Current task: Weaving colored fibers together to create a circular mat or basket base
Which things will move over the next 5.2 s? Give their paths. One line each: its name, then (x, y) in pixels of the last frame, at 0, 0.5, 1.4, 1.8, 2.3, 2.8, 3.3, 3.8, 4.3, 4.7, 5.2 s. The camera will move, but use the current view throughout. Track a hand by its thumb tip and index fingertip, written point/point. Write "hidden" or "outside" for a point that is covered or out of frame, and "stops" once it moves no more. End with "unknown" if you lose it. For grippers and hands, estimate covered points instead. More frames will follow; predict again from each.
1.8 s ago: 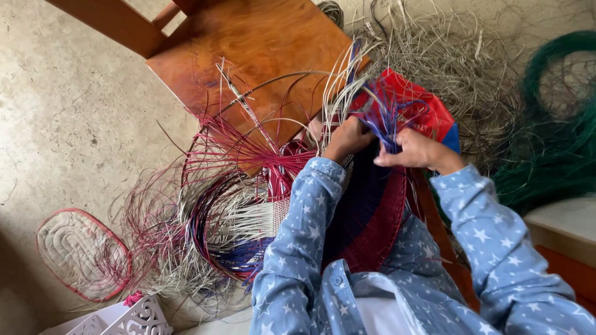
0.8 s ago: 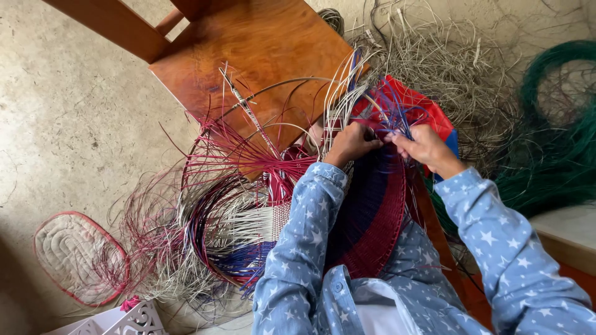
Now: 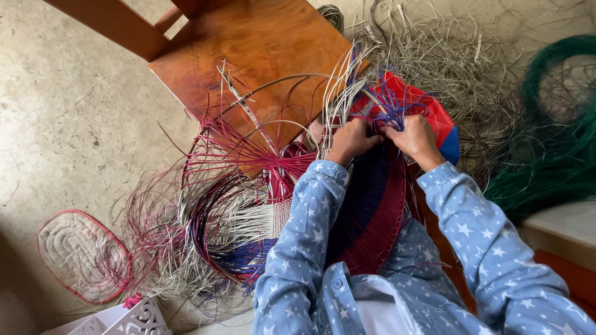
bunch of blue and red fibers: (395, 114) (398, 119) (392, 124) (401, 116) (401, 113) (433, 88) (395, 107) (393, 114) (394, 103) (410, 98) (417, 108)
left hand: (383, 139)/(364, 134) (388, 137)/(370, 135) (388, 141)/(372, 137) (389, 143)/(375, 140) (386, 133)/(378, 139) (388, 138)/(364, 132) (386, 138)/(361, 134) (389, 131)/(365, 132) (384, 139)/(373, 117) (390, 140)/(373, 127) (394, 137)/(375, 128)
right hand: (389, 127)/(396, 131) (384, 134)/(393, 138) (397, 143)/(409, 148) (388, 127)/(394, 140) (391, 129)/(403, 140) (413, 110)/(410, 90) (391, 128)/(391, 126) (380, 143)/(389, 145) (391, 121)/(397, 128) (389, 105)/(390, 103) (401, 122)/(401, 121)

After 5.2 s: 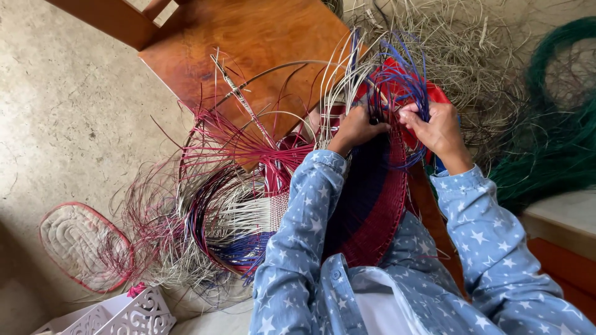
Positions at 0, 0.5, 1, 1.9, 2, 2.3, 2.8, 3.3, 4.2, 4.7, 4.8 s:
bunch of blue and red fibers: (419, 98) (402, 102) (396, 104) (413, 94) (419, 91) (411, 101) (409, 102) (418, 89) (412, 96) (420, 92) (423, 91)
right hand: (403, 112)/(403, 111) (387, 132)/(398, 141) (393, 132)/(405, 129) (395, 120)/(397, 117) (401, 104)/(400, 109) (390, 135)/(402, 140) (405, 131)/(420, 130) (394, 100)/(396, 104) (407, 130)/(417, 126) (400, 107)/(402, 105) (402, 113)/(404, 106)

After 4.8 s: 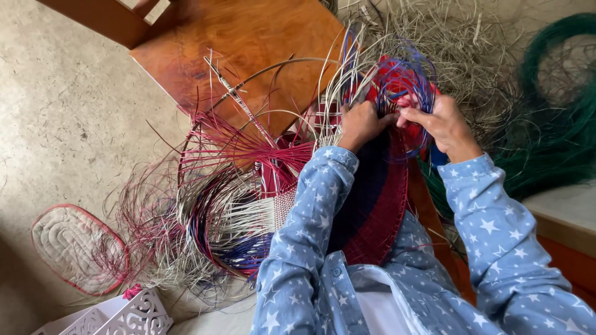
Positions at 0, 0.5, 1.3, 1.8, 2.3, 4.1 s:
round red, blue and cream woven mat: (334, 197) (330, 188) (328, 179) (326, 177) (323, 179) (313, 179)
bunch of blue and red fibers: (421, 88) (434, 87) (433, 78) (443, 73) (440, 92) (335, 206)
left hand: (397, 117)/(373, 119) (422, 160)/(411, 119) (428, 172)/(425, 139) (410, 202)/(411, 182) (419, 266)/(429, 247) (197, 334)/outside
right hand: (400, 111)/(402, 104) (413, 116)/(416, 101) (422, 68)/(421, 52) (431, 41)/(435, 25) (429, 33)/(435, 16) (469, 77)/(466, 79)

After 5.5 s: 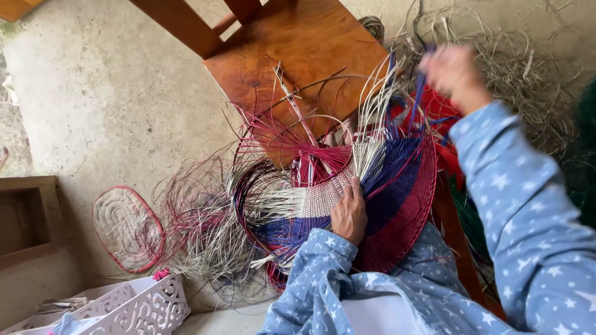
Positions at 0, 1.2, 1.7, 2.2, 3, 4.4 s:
round red, blue and cream woven mat: (343, 184) (341, 190) (343, 192) (360, 185) (381, 175) (445, 160)
bunch of blue and red fibers: (382, 186) (318, 224) (486, 157) stops
left hand: (357, 203)/(353, 178) (213, 312)/(212, 298) (246, 249)/(229, 219) (428, 133)/(431, 131) (468, 63)/(447, 81) (512, 73)/(508, 65)
right hand: (424, 64)/(430, 72) (401, 125)/(414, 124) (451, 140)/(449, 139) (434, 136)/(440, 127) (469, 127)/(469, 104) outside

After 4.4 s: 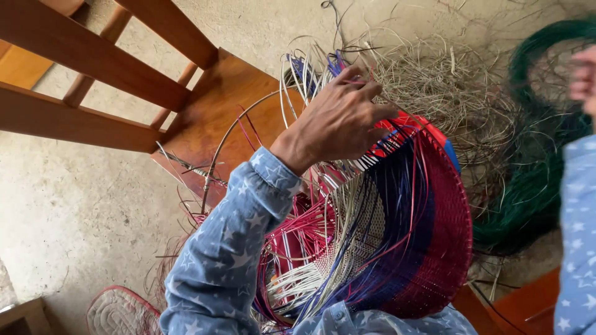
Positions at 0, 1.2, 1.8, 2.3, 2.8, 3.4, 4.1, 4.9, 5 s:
long red fiber strand: hidden (418, 113) (407, 110) (437, 88) (347, 150) (380, 89) (368, 36) (275, 232) (388, 102)
left hand: (391, 130)/(386, 123) (408, 137)/(410, 136) (392, 106)/(385, 107) (407, 109)/(403, 107) (413, 130)/(406, 114) (406, 120)/(377, 102) (392, 111)/(375, 115) (391, 113)/(382, 105) (387, 109)/(382, 99)
right hand: (545, 58)/(556, 64) (422, 114)/(416, 123) (418, 116)/(412, 114) (429, 104)/(427, 106) (361, 187)/(357, 198) (419, 128)/(411, 120) (355, 62)/(338, 78) (379, 90)/(388, 102) (393, 101)/(394, 112)

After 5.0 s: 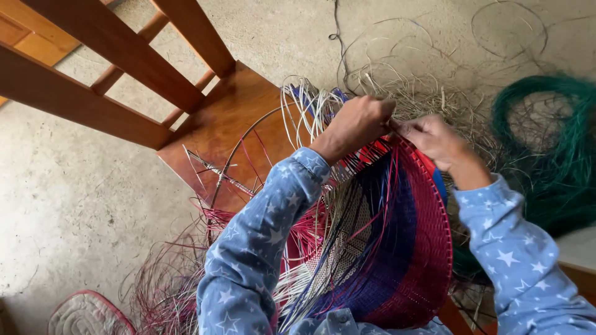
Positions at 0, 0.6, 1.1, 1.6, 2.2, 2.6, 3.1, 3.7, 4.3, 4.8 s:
round red, blue and cream woven mat: (352, 228) (352, 230) (352, 231) (352, 225) (354, 217) (341, 220) (337, 225) (340, 226) (341, 223) (344, 218)
long red fiber strand: (392, 126) (326, 115) (403, 125) (456, 63) (361, 159) (288, 214) (363, 153) (372, 146) (320, 191) (312, 201)
left hand: (390, 132)/(387, 122) (379, 113)/(381, 120) (397, 133)/(391, 121) (403, 134)/(410, 131) (333, 183)/(340, 184) (188, 288)/(189, 299) (348, 166)/(345, 170) (371, 150)/(372, 160) (273, 222)/(275, 226) (243, 263)/(239, 264)
right hand: (396, 125)/(396, 135) (399, 131)/(385, 124) (410, 104)/(404, 113) (441, 76)/(451, 64) (398, 138)/(394, 125) (386, 144)/(382, 134) (384, 147)/(380, 136) (381, 147)/(376, 137) (390, 148)/(386, 137) (394, 143)/(390, 132)

